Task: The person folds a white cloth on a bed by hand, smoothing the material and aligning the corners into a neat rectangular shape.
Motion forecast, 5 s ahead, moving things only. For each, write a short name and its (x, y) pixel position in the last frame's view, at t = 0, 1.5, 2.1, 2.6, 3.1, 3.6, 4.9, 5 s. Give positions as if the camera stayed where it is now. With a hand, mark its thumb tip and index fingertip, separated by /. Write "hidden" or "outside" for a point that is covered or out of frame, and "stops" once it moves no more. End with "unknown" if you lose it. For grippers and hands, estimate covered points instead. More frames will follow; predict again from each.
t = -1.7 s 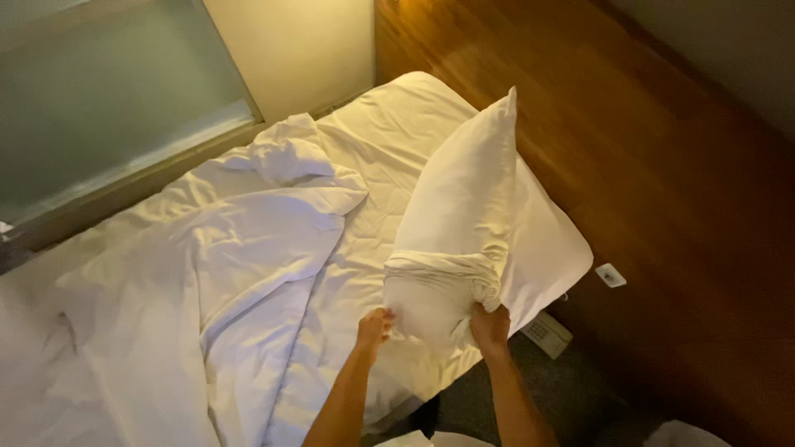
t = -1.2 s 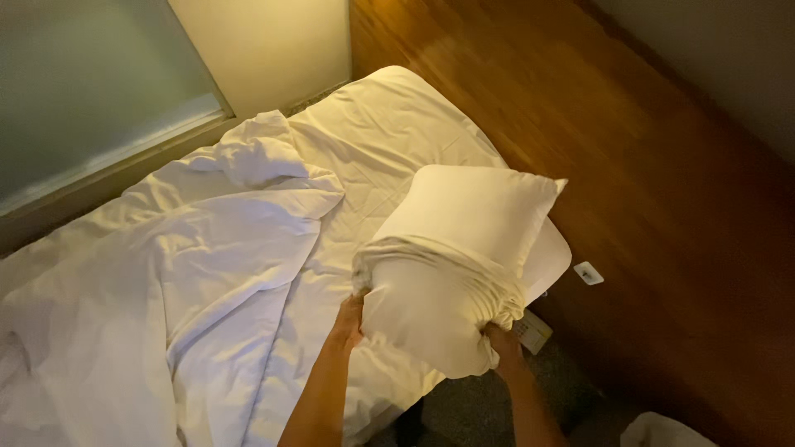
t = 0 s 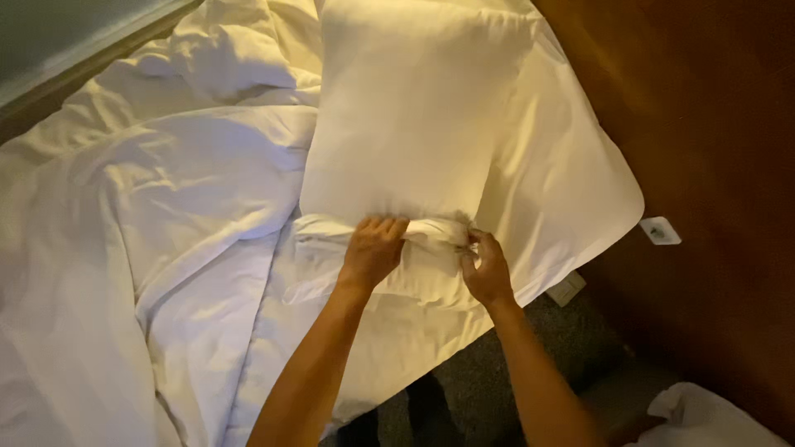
white pillowcase: (397, 255) (357, 288) (372, 302) (397, 325) (375, 329) (346, 342) (253, 380) (249, 382)
left hand: (403, 241)/(406, 225) (300, 287)/(308, 265) (409, 316)/(420, 293) (385, 302)/(385, 308) (312, 330)/(311, 311) (232, 345)/(225, 344) (94, 371)/(89, 348) (95, 364)/(81, 360)
right hand: (465, 258)/(468, 226) (369, 296)/(359, 278) (450, 311)/(446, 291) (442, 349)/(442, 329) (429, 344)/(449, 336) (464, 352)/(472, 341) (433, 373)/(438, 352) (416, 381)/(423, 363)

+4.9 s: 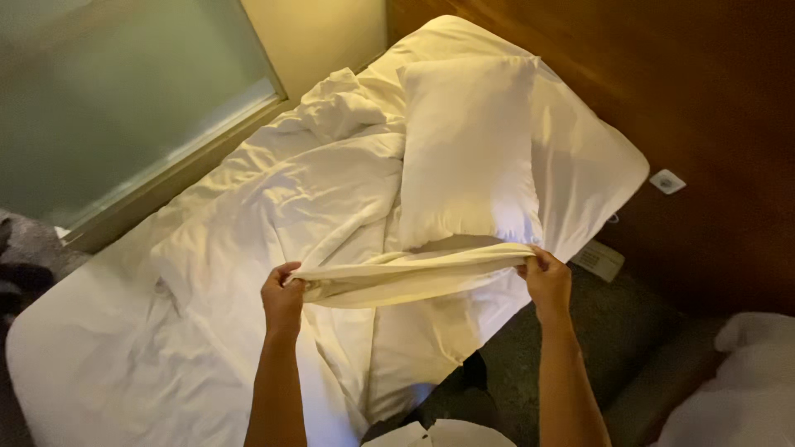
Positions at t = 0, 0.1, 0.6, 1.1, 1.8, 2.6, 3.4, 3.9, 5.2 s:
white pillowcase: (410, 277) (410, 275) (402, 276) (403, 287) (399, 301) (419, 293) (410, 301) (404, 295) (409, 206)
left hand: (309, 281)/(304, 267) (307, 278)/(302, 273) (295, 260)/(285, 257) (312, 272)/(314, 261) (396, 303)/(396, 295) (416, 276)/(417, 268) (295, 270)/(294, 267) (291, 258)/(293, 252) (336, 223)/(325, 224)
right hand: (531, 256)/(530, 244) (523, 256)/(523, 247) (510, 276)/(516, 268) (498, 275)/(506, 265) (440, 302)/(451, 292) (476, 284)/(470, 269) (517, 276)/(518, 266) (519, 259)/(522, 254) (493, 206)/(494, 208)

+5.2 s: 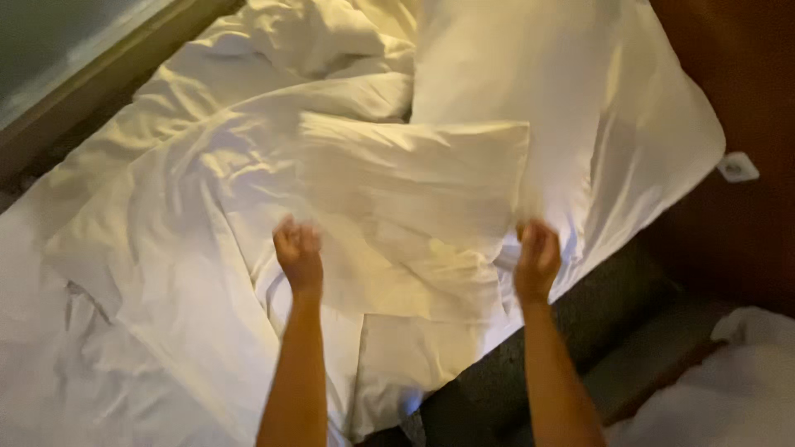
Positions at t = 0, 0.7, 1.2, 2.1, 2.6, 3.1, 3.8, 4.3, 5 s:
white pillowcase: (410, 211) (411, 200) (413, 224) (401, 247) (396, 327) (375, 324) (368, 306) (357, 316) (362, 289)
left hand: (307, 226)/(291, 222) (379, 351)/(378, 351) (397, 339)/(400, 331) (417, 363)/(419, 367) (379, 406)/(380, 390) (379, 397)/(376, 384) (336, 362)/(342, 355) (267, 361)/(261, 358) (290, 371)/(282, 357)
right hand: (529, 227)/(528, 224) (472, 321)/(494, 310) (462, 336)/(469, 332) (436, 394)/(433, 394) outside (409, 424)/(407, 425) (396, 411)/(395, 409) (388, 418)/(402, 415) (311, 364)/(322, 353)

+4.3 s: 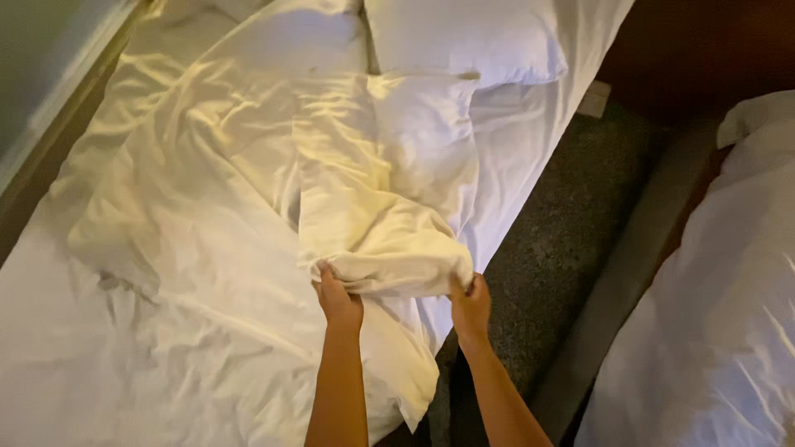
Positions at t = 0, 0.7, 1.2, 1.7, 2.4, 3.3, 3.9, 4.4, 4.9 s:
white pillow: (462, 31) (462, 31) (462, 31) (462, 31) (462, 31) (462, 31) (462, 31) (462, 31) outside
white pillowcase: (388, 186) (383, 180) (385, 180) (387, 185) (391, 237) (379, 245) (383, 210) (389, 168) (406, 103)
left hand: (320, 261)/(313, 277) (344, 289)/(332, 285) (357, 265)/(340, 255) (343, 262)/(342, 263) (301, 358)/(286, 354) (370, 317)/(370, 303) (391, 153)/(392, 144) (397, 133)/(394, 111) (433, 74)/(427, 91)
right hand: (453, 275)/(466, 275) (362, 268)/(368, 257) (422, 273)/(428, 264) (447, 288)/(450, 289) (503, 333)/(511, 337) (464, 295)/(463, 293) (460, 154)/(457, 144) (459, 128)/(457, 118) (486, 67)/(486, 88)

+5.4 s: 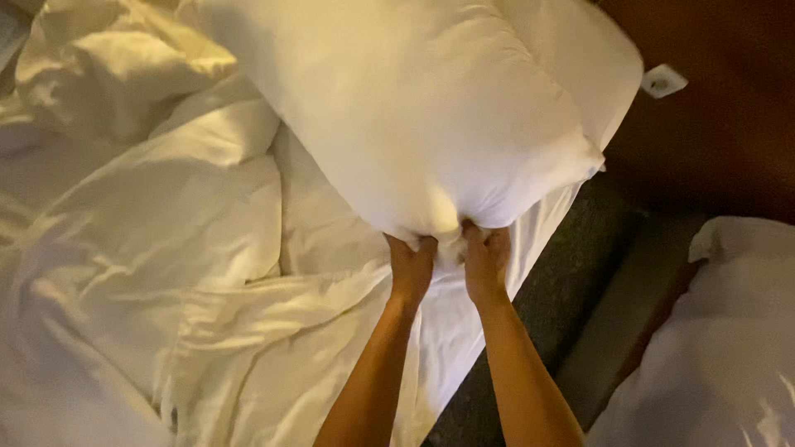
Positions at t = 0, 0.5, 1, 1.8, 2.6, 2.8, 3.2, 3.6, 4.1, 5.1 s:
white pillow: (416, 87) (441, 107) (462, 276) stops
white pillowcase: (292, 379) (292, 379) (293, 393) (301, 366) (303, 395) (299, 379) (290, 392) (288, 395) (284, 423) (296, 426)
left hand: (436, 231)/(405, 204) (341, 262)/(345, 245) (224, 294)/(219, 278) (156, 265)/(152, 265) outside outside outside outside outside outside
right hand: (467, 214)/(479, 208) (482, 247)/(477, 246) (411, 257)/(425, 246) (407, 230)/(415, 228) (430, 414)/(437, 400) outside outside outside outside outside

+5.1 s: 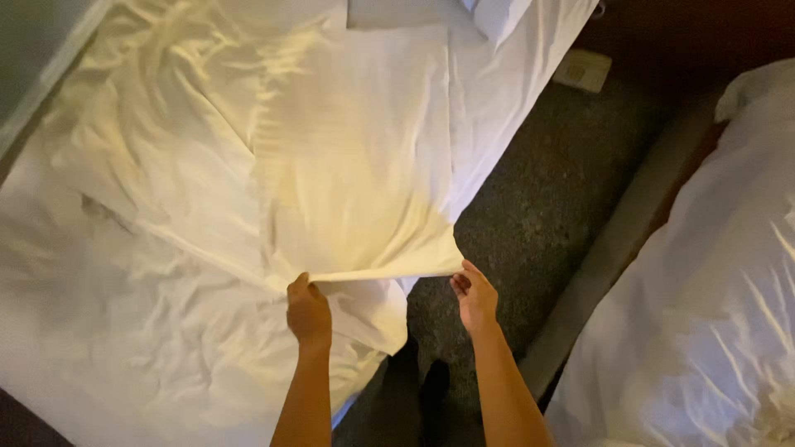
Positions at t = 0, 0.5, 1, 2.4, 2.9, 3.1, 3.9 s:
white pillowcase: (358, 161) (353, 156) (357, 143) (361, 91) (362, 91) (358, 81) (354, 99)
left hand: (311, 288)/(308, 276) (265, 243)/(265, 240) (277, 185)/(276, 181) (266, 46)/(266, 46) (268, 43)/(266, 40) (273, 36)/(258, 13) (403, 172)/(397, 137)
right hand: (463, 271)/(464, 261) (465, 228)/(466, 220) (451, 188)/(462, 180) (450, 55)/(455, 53) (448, 42)/(450, 42) (447, 48)/(454, 36) (448, 150)/(457, 158)

